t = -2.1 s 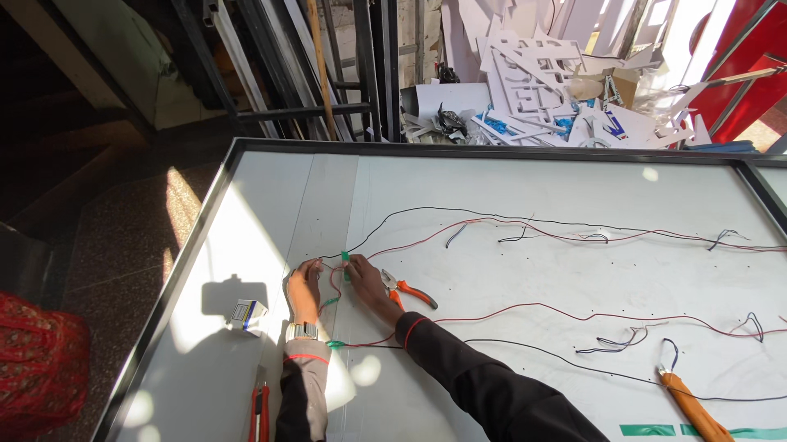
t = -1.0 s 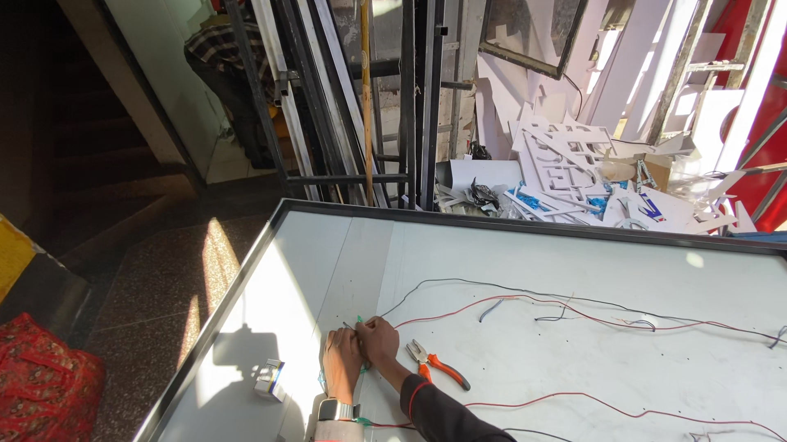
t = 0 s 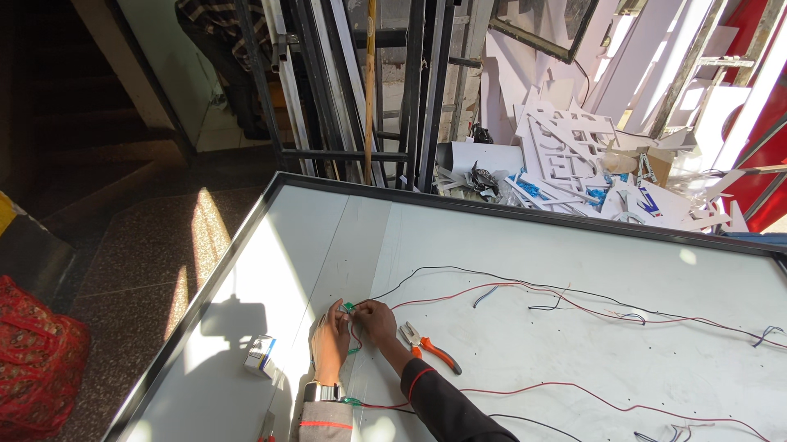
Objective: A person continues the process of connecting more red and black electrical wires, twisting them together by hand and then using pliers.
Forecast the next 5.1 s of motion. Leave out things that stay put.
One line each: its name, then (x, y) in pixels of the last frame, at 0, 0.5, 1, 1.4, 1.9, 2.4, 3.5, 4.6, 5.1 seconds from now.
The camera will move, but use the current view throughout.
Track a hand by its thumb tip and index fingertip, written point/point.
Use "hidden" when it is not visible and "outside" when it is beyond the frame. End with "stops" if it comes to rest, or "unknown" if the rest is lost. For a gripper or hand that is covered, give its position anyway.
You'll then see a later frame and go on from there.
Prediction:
green tape strip: (348, 307) (350, 315) (353, 316) (356, 312) (358, 307) (354, 300) (364, 308) (365, 313) (371, 313)
left hand: (346, 315)/(343, 296) (348, 318)/(350, 303) (347, 317)/(351, 311) (349, 314)/(356, 307) (353, 313)/(360, 306) (357, 321)/(337, 290) (361, 310)/(362, 311) stops
right hand: (350, 310)/(349, 313) (349, 322)/(345, 320) (348, 323)/(356, 329) (355, 337)/(377, 354) (356, 319)/(346, 317) (347, 297)/(349, 301) (359, 314)/(361, 282) (363, 325)/(354, 313) (363, 314)/(360, 312)

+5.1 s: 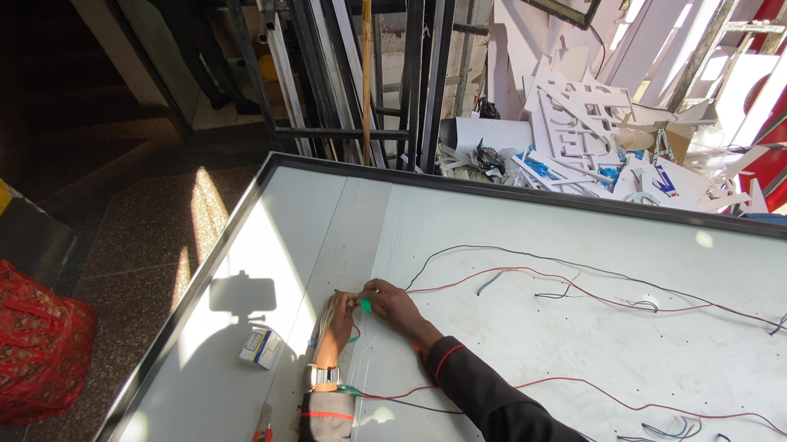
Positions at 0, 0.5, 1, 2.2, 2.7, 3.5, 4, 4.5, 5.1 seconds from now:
green tape strip: (365, 304) (360, 285) (361, 289) (367, 295) (371, 295) (363, 305) (368, 295) (370, 295) (370, 301)
right hand: (356, 305)/(354, 303) (346, 272)/(348, 282) (357, 275)/(352, 263) (356, 289)/(352, 287) (357, 288)/(359, 286) (360, 305)/(357, 301) (357, 286)/(357, 286) (356, 286)/(359, 286) (364, 276)/(364, 269)

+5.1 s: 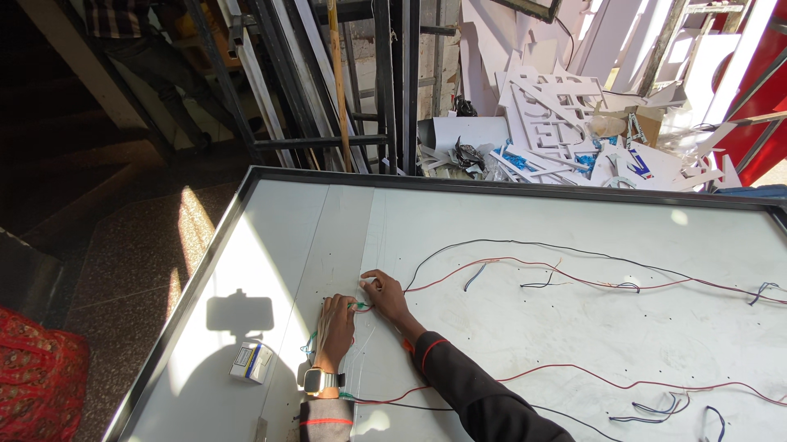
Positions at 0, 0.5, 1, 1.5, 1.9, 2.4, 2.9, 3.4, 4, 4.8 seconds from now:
right hand: (353, 281)/(353, 274) (358, 309)/(352, 299) (348, 291)/(354, 295) (351, 291)/(351, 293) (355, 307)/(345, 279) (345, 308)/(347, 304) (347, 292)/(347, 297) (348, 300)/(346, 304) (350, 298)/(354, 311) outside

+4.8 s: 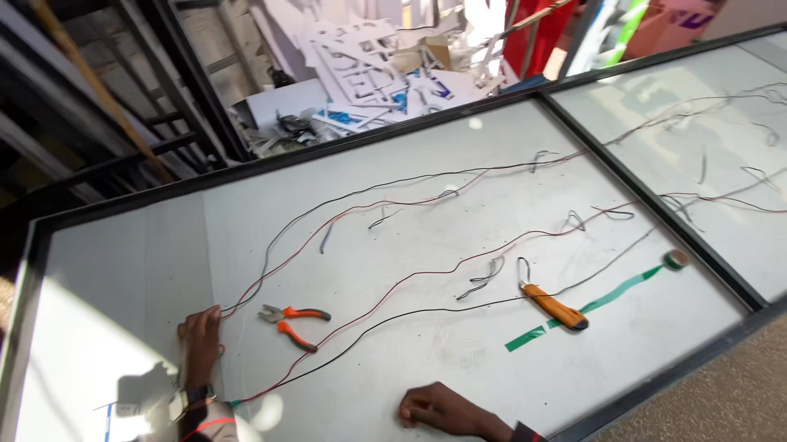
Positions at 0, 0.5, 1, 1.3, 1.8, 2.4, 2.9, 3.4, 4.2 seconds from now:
green tape strip: (525, 338) (525, 338) (525, 338) (526, 345) (523, 347) (391, 363) (351, 365) (369, 372) (213, 313)
left hand: (221, 310)/(223, 303) (448, 354)/(451, 349) (482, 375)/(490, 368) (481, 376)/(489, 371) (480, 378)/(488, 373) (404, 356)/(420, 372) (353, 371)/(365, 362) (378, 380)/(379, 388) (214, 317)/(197, 303)
right hand: (406, 415)/(409, 426) (544, 350)/(541, 348) (546, 343)/(542, 346) (552, 339)/(548, 343) (541, 337)/(538, 340) (413, 375)/(412, 380) (383, 394)/(373, 384) (372, 369)/(376, 378) (202, 313)/(202, 307)

